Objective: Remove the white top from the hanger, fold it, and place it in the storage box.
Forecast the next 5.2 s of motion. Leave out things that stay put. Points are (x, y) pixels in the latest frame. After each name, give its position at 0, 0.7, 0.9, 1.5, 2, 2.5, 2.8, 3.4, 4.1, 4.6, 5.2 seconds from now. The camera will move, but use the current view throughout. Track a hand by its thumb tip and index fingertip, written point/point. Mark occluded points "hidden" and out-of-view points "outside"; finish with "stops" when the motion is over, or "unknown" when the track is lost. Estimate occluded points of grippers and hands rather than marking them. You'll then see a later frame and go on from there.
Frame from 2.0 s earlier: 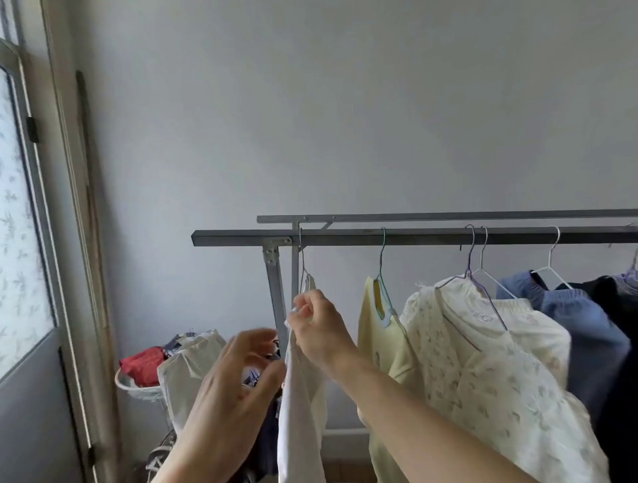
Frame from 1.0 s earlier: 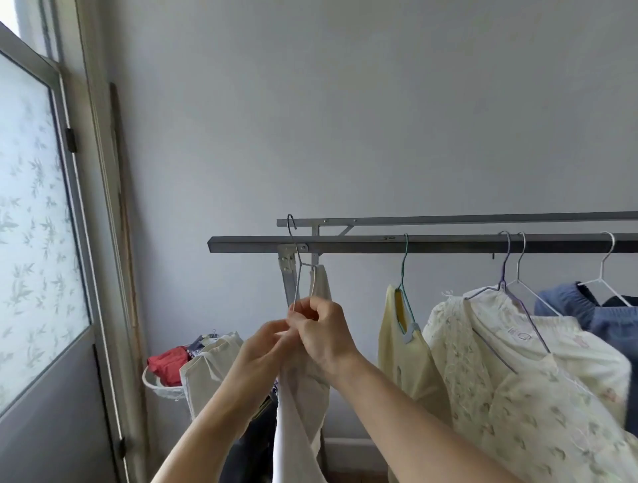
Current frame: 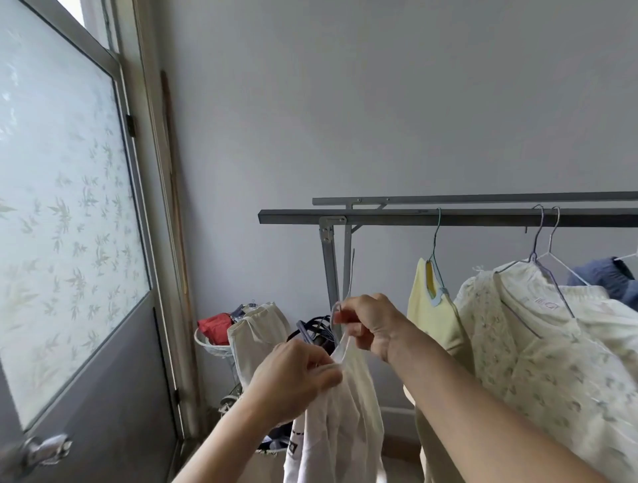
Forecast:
white long-sleeved top: (337, 423) (298, 390) (284, 391) (314, 398) (294, 437) (326, 424) (328, 430) (291, 455) (291, 424) (295, 463) (302, 460)
white wire hanger: (347, 299) (379, 311) (387, 259) (396, 272) stops
left hand: (342, 370)/(338, 383) (289, 325)/(300, 333) (288, 324)/(294, 327) (292, 313)/(297, 300) (289, 325)/(300, 302) (238, 388)/(239, 381) (242, 356)/(229, 374) (224, 344)/(223, 348) (222, 337)/(220, 341) (280, 348)/(283, 350) (271, 361)/(295, 346)
right hand: (339, 309)/(334, 310) (396, 300)/(391, 304) (397, 262)/(392, 261) (416, 274)/(415, 283) (293, 303)/(298, 318) (321, 290)/(327, 302) (342, 311)/(348, 318) (344, 316)/(343, 327) (337, 312)/(341, 323) (282, 333)/(286, 346) (269, 333)/(277, 340)

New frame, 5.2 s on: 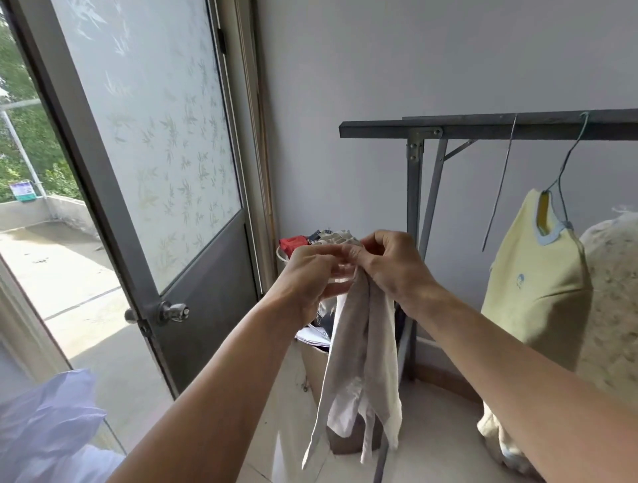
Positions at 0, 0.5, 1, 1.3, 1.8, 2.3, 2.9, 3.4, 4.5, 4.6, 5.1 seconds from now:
white long-sleeved top: (361, 359) (353, 347) (333, 329) (345, 295) (333, 312) (327, 337) (329, 279) (351, 332) (359, 334) (361, 338) (373, 333)
left hand: (340, 269)/(365, 259) (362, 249)/(345, 259) (360, 214)/(345, 231) (328, 196)/(314, 219) (344, 222)/(327, 244) (349, 197)/(346, 237) (321, 168)/(337, 201) (308, 190)/(307, 220) (289, 226)/(351, 258) (315, 230)/(358, 257) (344, 259)/(327, 251)
right hand: (340, 242)/(348, 251) (363, 234)/(355, 236) (372, 276)/(369, 285) (389, 231)/(385, 252) (386, 217)/(397, 241) (385, 212)/(374, 232) (378, 240)/(356, 243) (365, 254)/(382, 264) (392, 237)/(381, 241) (390, 241)/(382, 247) (389, 255)/(387, 227)

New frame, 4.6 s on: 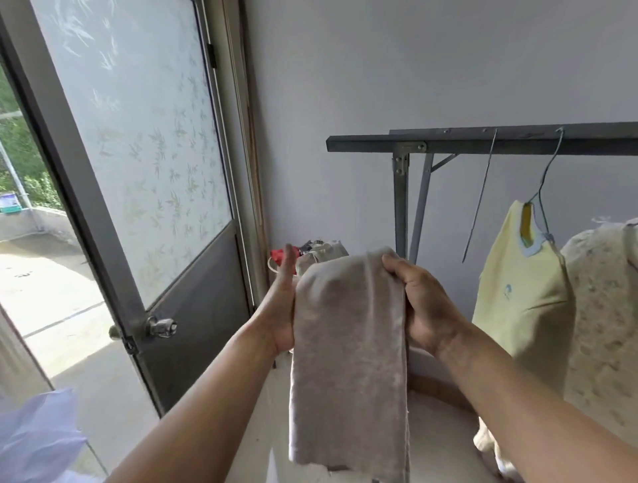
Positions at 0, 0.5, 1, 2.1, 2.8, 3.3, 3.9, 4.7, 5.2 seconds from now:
white long-sleeved top: (349, 354) (361, 348) (369, 332) (357, 335) (384, 281) (360, 306) (341, 390) (301, 409) outside
left hand: (301, 245)/(345, 271) (331, 274)/(315, 264) (339, 276)/(319, 238) (341, 238)/(347, 245) (350, 284)/(370, 325) (347, 284)/(346, 297) (327, 338)/(339, 353) (288, 402)/(290, 408) outside
right hand: (377, 255)/(369, 261) (375, 269)/(374, 241) (390, 262)/(385, 243) (378, 296)/(364, 283) (393, 271)/(394, 266) (379, 303)/(382, 303) (347, 360)/(342, 373) (325, 387)/(322, 397) outside

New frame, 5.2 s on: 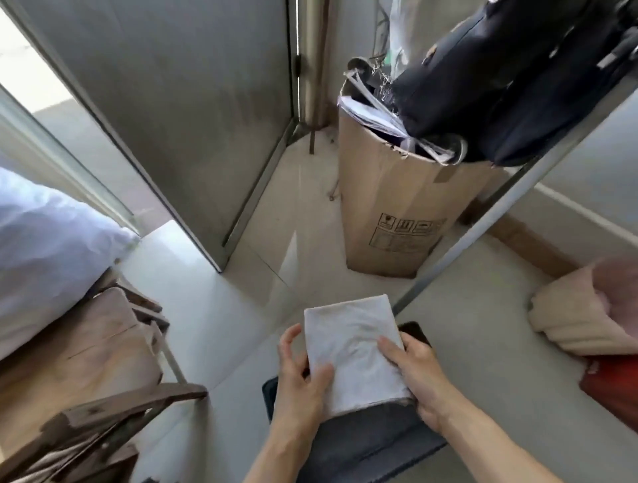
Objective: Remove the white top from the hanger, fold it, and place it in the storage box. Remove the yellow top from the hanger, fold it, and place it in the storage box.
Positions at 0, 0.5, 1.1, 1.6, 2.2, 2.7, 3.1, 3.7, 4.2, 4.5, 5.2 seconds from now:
white long-sleeved top: (354, 354) (326, 410) (296, 403) (369, 408) (369, 408) (369, 408) (369, 408) (369, 408) hidden hidden hidden
dark grey fabric storage box: (364, 428) (364, 428) (364, 428) (364, 428) (410, 446) (430, 456) (433, 467) (433, 467) (433, 467) hidden hidden
left hand: (330, 364)/(311, 327) (315, 446)/(318, 410) (290, 423)/(285, 398) (289, 442)/(300, 413) (315, 419)/(319, 387) (356, 414)/(353, 394) (424, 421)/(426, 410) (635, 464)/outside unknown
right hand: (374, 338)/(369, 335) (353, 412)/(344, 400) (323, 404)/(320, 381) (371, 427)/(366, 407) outside (414, 474)/(411, 465) (459, 451)/(448, 443) outside unknown

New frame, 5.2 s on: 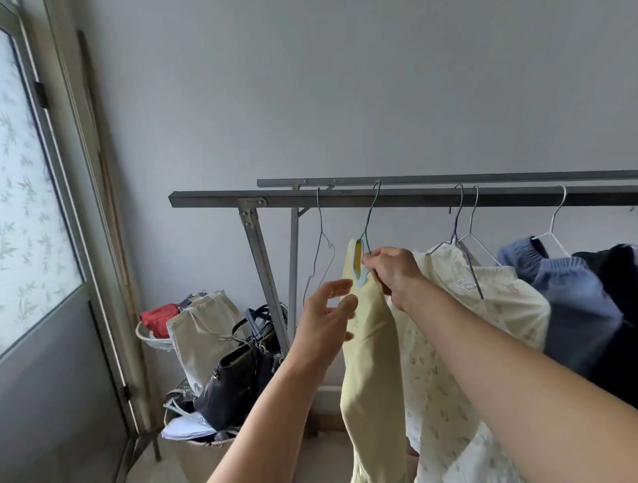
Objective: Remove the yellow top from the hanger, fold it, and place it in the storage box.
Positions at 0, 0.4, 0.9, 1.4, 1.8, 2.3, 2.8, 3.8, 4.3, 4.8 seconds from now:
yellow top with blue collar: (373, 364) (378, 376) (368, 428) (351, 452) (326, 430) (311, 421) (326, 445) (333, 409) (348, 423) (333, 415)
green wire hanger: (365, 236) (360, 223) (378, 262) (397, 251) (376, 232) (349, 263) stops
left hand: (351, 294)/(354, 279) (377, 272)/(378, 270) (424, 362)/(405, 365) (351, 362)/(347, 377) (340, 332)/(343, 350) (315, 319)/(327, 311) (303, 353)/(306, 332) (262, 314)/(267, 329) (253, 300)/(257, 318) (293, 298)/(293, 323)
right hand: (364, 260)/(363, 263) (358, 256)/(358, 258) (380, 289)/(387, 290) (413, 248)/(411, 252) (386, 241)/(382, 244) (335, 273)/(334, 283) (322, 311)/(324, 336) (395, 269)/(395, 285) (394, 290)/(390, 293) (372, 288)/(381, 308)

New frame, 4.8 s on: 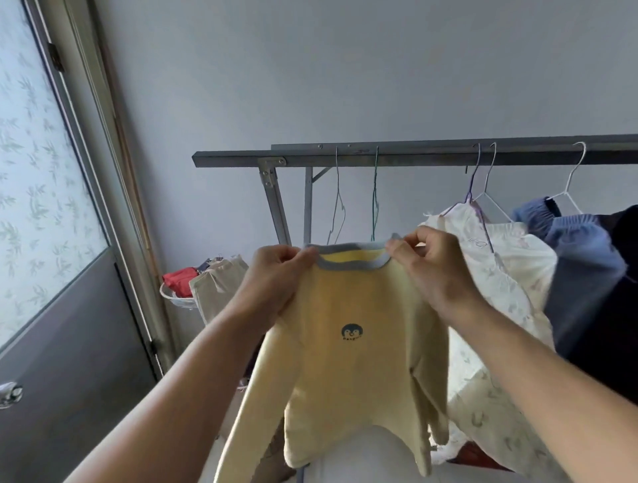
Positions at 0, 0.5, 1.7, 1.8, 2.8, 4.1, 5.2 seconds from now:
yellow top with blue collar: (351, 349) (354, 377) (323, 364) (320, 358) (338, 350) (329, 370) (347, 396)
left hand: (316, 244)/(316, 267) (340, 259)/(348, 271) (358, 241)/(335, 249) (353, 235)/(327, 246) (362, 192)/(363, 219) (300, 270)/(291, 249) (320, 273)/(330, 297)
right hand: (389, 236)/(398, 254) (348, 246)/(352, 260) (359, 297)/(367, 289) (353, 307)/(352, 302) (346, 276)/(346, 278) (354, 284)/(341, 260) (373, 321)/(361, 312)

